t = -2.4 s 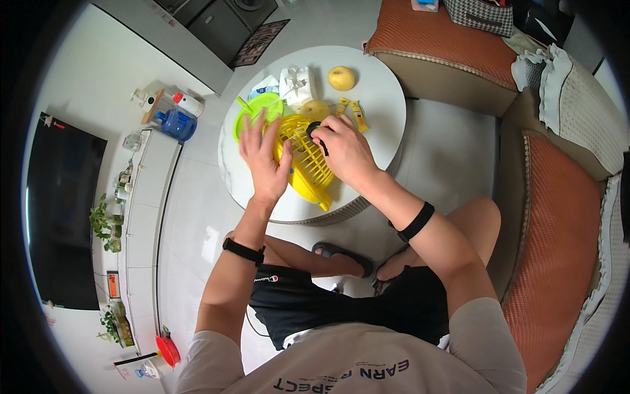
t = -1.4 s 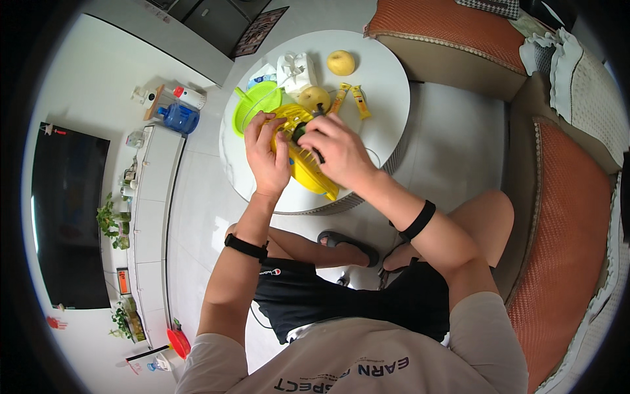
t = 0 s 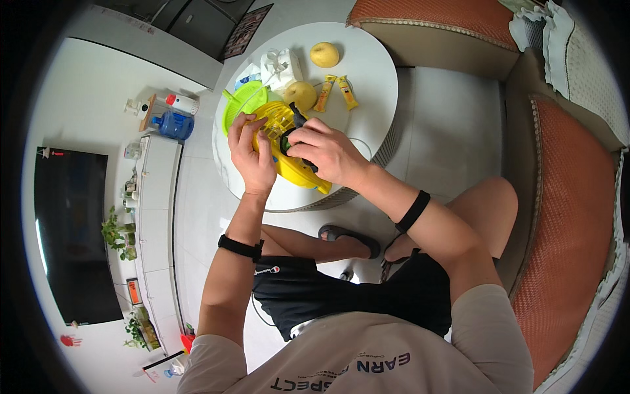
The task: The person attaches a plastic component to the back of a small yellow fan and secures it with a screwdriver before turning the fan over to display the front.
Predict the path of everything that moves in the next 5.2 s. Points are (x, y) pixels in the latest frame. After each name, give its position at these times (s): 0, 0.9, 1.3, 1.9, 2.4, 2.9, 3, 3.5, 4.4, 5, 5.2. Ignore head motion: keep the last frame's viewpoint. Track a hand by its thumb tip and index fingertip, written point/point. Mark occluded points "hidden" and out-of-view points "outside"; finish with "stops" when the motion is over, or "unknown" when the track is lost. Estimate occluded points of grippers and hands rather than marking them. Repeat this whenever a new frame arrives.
small yellow fan: (283, 148) (292, 144) (290, 145) (295, 142) (288, 144) (295, 142) (293, 142) (287, 142) (286, 133) (280, 162) (294, 183)
black and green cloth: (293, 141) (313, 131) (311, 139) (331, 130) (308, 152) (335, 130) (332, 135) (336, 138) (325, 153) (306, 151) (290, 153)
left hand: (263, 130)/(264, 121) (266, 128)/(268, 119) (265, 129)/(266, 120) (265, 128)/(268, 118) (263, 129)/(266, 119) (263, 128)/(267, 119) (262, 129)/(266, 118) (285, 148)/(231, 129) (283, 173)/(264, 154) (268, 171)/(255, 167) (289, 169)/(270, 165)
right hand: (310, 153)/(299, 149) (316, 150)/(310, 145) (321, 154)/(314, 149) (330, 151)/(323, 145) (320, 171)/(311, 167) (335, 154)/(328, 150) (336, 155)/(329, 151) (338, 149)/(337, 147) (315, 158)/(316, 153) (306, 162)/(302, 154) (299, 167)/(290, 161)

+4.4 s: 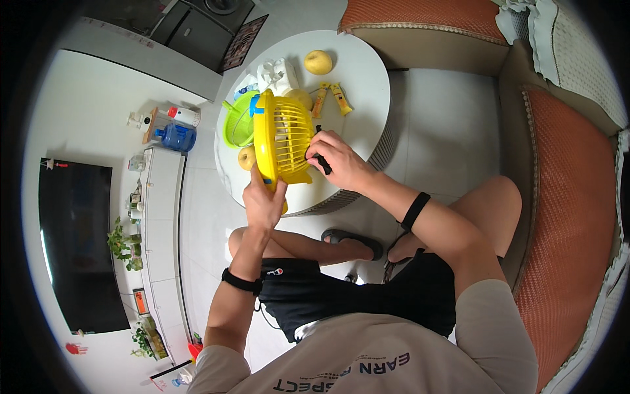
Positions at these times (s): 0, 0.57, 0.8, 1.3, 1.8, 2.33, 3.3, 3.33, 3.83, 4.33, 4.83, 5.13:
small yellow fan: (282, 140) (278, 168) (292, 187) (294, 180) (299, 172) (300, 172) (301, 170) (301, 170) (301, 171) (301, 171) (301, 168) (301, 164)
black and green cloth: (320, 158) (302, 156) (286, 158) (301, 157) (311, 144) (312, 147) (314, 147) (315, 146) (312, 149) (304, 156) (313, 152) (327, 152)
left hand: (281, 178)/(262, 161) (267, 176)/(255, 174) (286, 174)/(268, 171) (294, 171)/(273, 164) (292, 151)/(281, 165) (291, 143)/(280, 159) (293, 137)/(283, 155) (293, 135)/(283, 155) (291, 137)/(282, 157) (292, 139)/(282, 156) (285, 134)/(281, 158) (285, 133)/(281, 158)
right hand: (311, 162)/(312, 157) (302, 166)/(297, 158) (295, 172)/(286, 165) (313, 165)/(303, 158) (321, 153)/(314, 152) (318, 155)/(311, 149) (328, 151)/(312, 149) (329, 150)/(313, 148) (328, 157)/(313, 156) (321, 164)/(306, 161) (326, 163)/(315, 162) (335, 156)/(322, 151)

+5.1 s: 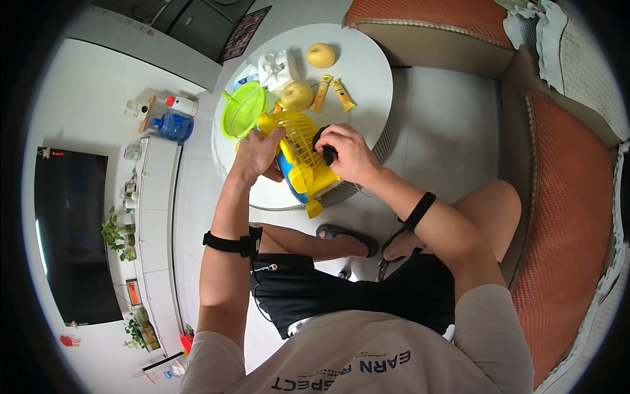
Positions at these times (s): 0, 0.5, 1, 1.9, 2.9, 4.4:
small yellow fan: (298, 159) (298, 158) (298, 155) (292, 154) (295, 155) (279, 129)
black and green cloth: (325, 147) (318, 148) (333, 141) (308, 163) (329, 155) (328, 125)
left hand: (283, 127)/(278, 151) (284, 127)/(277, 148) (284, 128)/(277, 147) (282, 128)/(273, 148) (279, 127)/(271, 147) (269, 180)/(249, 156)
right hand: (333, 152)/(321, 146) (321, 155)/(312, 151) (328, 146)/(327, 140) (318, 176)/(307, 174) (337, 165)/(329, 163) (322, 136)/(320, 122)

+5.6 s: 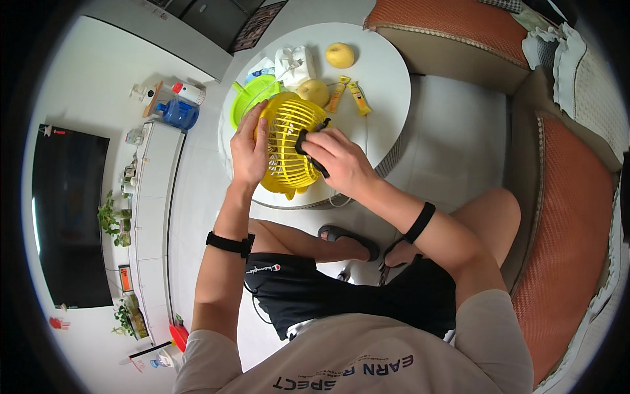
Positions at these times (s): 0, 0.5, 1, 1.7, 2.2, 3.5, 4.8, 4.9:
black and green cloth: (309, 148) (311, 119) (316, 138) (320, 131) (332, 126) (326, 139) (325, 167) (323, 168)
right hand: (321, 163)/(306, 146) (327, 117)/(314, 107) (310, 141)/(306, 131) (317, 127)/(310, 120) (326, 123)/(321, 117) (326, 144)/(322, 133) (325, 176)/(322, 170) (323, 175)/(321, 168)

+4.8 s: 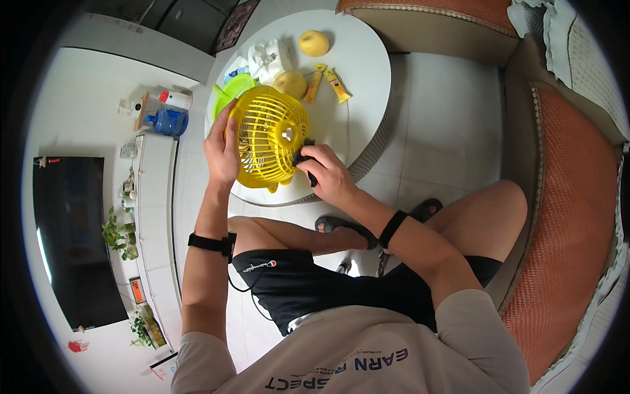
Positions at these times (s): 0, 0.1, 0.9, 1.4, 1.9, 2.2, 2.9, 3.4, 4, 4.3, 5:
black and green cloth: (305, 161) (304, 162) (301, 170) (315, 134) (304, 119) (311, 115) (307, 136) (307, 130) (301, 134) (305, 134) (312, 125)
right hand: (307, 170)/(302, 164) (305, 169)/(301, 163) (300, 171)/(299, 165) (313, 125)/(315, 120) (309, 129)/(307, 104) (309, 115)/(311, 103) (317, 140)/(307, 125) (310, 134)/(305, 117) (309, 141)/(298, 128) (309, 140)/(299, 128) (316, 122)/(311, 110)

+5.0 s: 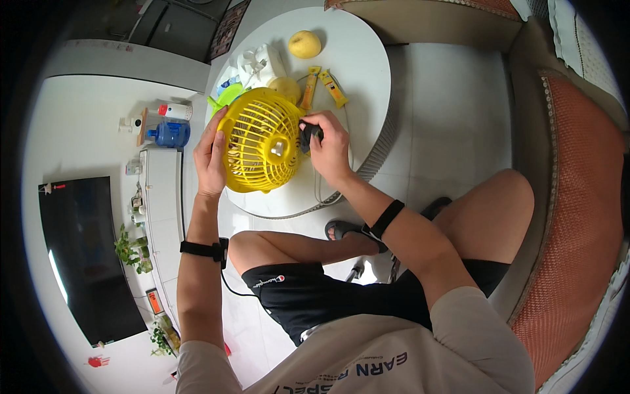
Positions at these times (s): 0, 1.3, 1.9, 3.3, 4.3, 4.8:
small yellow fan: (262, 140) (263, 139) (265, 143) (268, 153) (274, 151) (275, 151)
black and green cloth: (310, 135) (306, 152) (297, 175) (287, 157) (282, 174) (322, 176)
left hand: (219, 131)/(225, 111) (220, 128)/(224, 110) (233, 125)/(234, 105) (245, 130)/(243, 108) (246, 127)/(244, 102) (246, 125)/(238, 99)
right hand: (314, 131)/(307, 119) (310, 162)/(312, 142) (296, 167)/(297, 161) (303, 164)/(282, 163) (295, 172)/(281, 169) (318, 172)/(309, 164)

